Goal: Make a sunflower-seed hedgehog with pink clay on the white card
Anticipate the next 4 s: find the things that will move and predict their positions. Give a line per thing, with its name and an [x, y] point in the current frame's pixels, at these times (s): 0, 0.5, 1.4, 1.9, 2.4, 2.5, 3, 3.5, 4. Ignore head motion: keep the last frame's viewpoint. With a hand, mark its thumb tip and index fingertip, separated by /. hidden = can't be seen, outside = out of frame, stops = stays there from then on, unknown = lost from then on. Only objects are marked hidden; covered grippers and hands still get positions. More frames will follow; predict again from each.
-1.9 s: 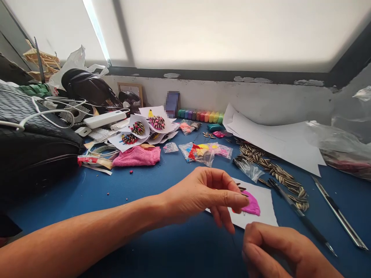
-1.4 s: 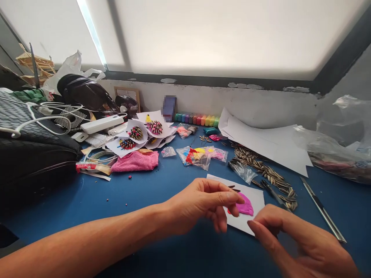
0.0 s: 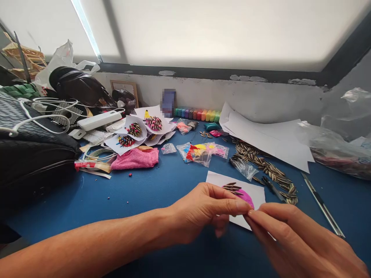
small red clay piece: [250, 208] [243, 209] [237, 210] stops
left hand: [261, 205]/[251, 217] [209, 189]/[227, 180] [214, 200]/[223, 191] [213, 200]/[225, 187] [214, 198]/[223, 189] [213, 199]/[223, 190] [228, 220]/[221, 224] [232, 230]/[227, 229] [232, 231]/[234, 225]
right hand: [256, 229]/[245, 217] [250, 213]/[246, 213] [241, 213]/[241, 216] [239, 210]/[239, 214] [241, 211]/[242, 217] [241, 209]/[244, 218] [241, 207]/[245, 220] [244, 212]/[241, 218] [252, 221]/[239, 215]

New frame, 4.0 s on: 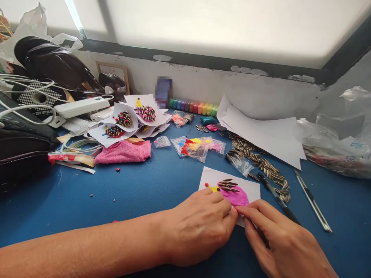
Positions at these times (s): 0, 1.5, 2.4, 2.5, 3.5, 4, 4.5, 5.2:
left hand: [228, 230]/[230, 224] [225, 229]/[227, 223] [228, 230]/[231, 222] [228, 230]/[230, 221] [227, 229]/[232, 221] [227, 226]/[230, 221] [226, 225]/[233, 217] [227, 226]/[232, 216]
right hand: [249, 219]/[236, 213] [249, 216]/[230, 206] [246, 219]/[230, 211] [246, 217]/[230, 209] [242, 214]/[228, 207] [246, 216]/[230, 209] [249, 211]/[246, 218] [258, 225]/[243, 214]

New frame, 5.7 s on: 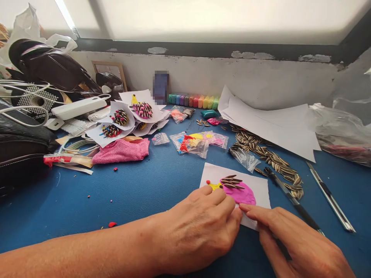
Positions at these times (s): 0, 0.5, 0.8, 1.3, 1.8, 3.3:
right hand: [262, 224]/[245, 212] [265, 220]/[248, 211] [267, 223]/[249, 212] [262, 221]/[245, 210] [265, 219]/[252, 211] [264, 215]/[251, 208]

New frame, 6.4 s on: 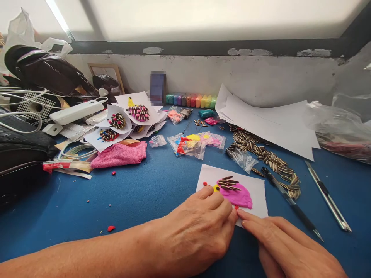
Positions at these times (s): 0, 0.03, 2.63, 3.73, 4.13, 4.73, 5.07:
left hand: [229, 230]/[230, 221] [229, 230]/[230, 222] [230, 226]/[234, 218] [227, 221]/[233, 178] unknown

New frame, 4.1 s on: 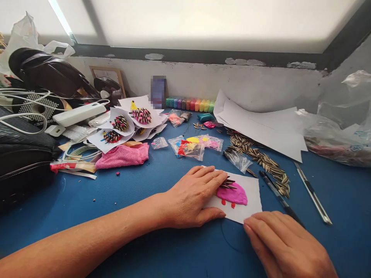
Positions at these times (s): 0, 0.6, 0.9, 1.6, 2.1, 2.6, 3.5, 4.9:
small clear bag of black clay: [238, 159] [238, 159] [238, 159] [238, 159] [238, 159] [238, 159] [246, 160] [248, 161]
black pen: [283, 202] [283, 202] [283, 202] [283, 202] [283, 202] [286, 198] [268, 175] hidden
right hand: [251, 230]/[243, 224] [240, 227]/[231, 203] [244, 229]/[235, 206] [253, 225]/[252, 223] unknown

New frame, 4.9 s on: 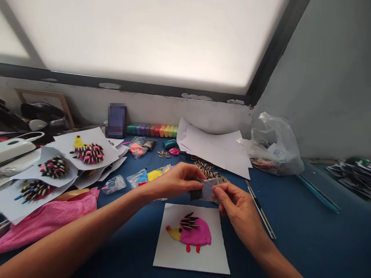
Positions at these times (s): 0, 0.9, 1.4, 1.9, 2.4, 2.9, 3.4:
small clear bag of black clay: [206, 190] [188, 161] stops
left hand: [207, 186]/[207, 184] [176, 172]/[185, 161] [173, 181]/[183, 180] [187, 245]/[190, 201] [183, 270]/[190, 210] stops
right hand: [214, 184]/[214, 197] [211, 193]/[213, 192] [216, 194]/[215, 192] [222, 192]/[224, 193] [233, 192]/[232, 192] [217, 191]/[214, 191] [195, 180]/[192, 178]

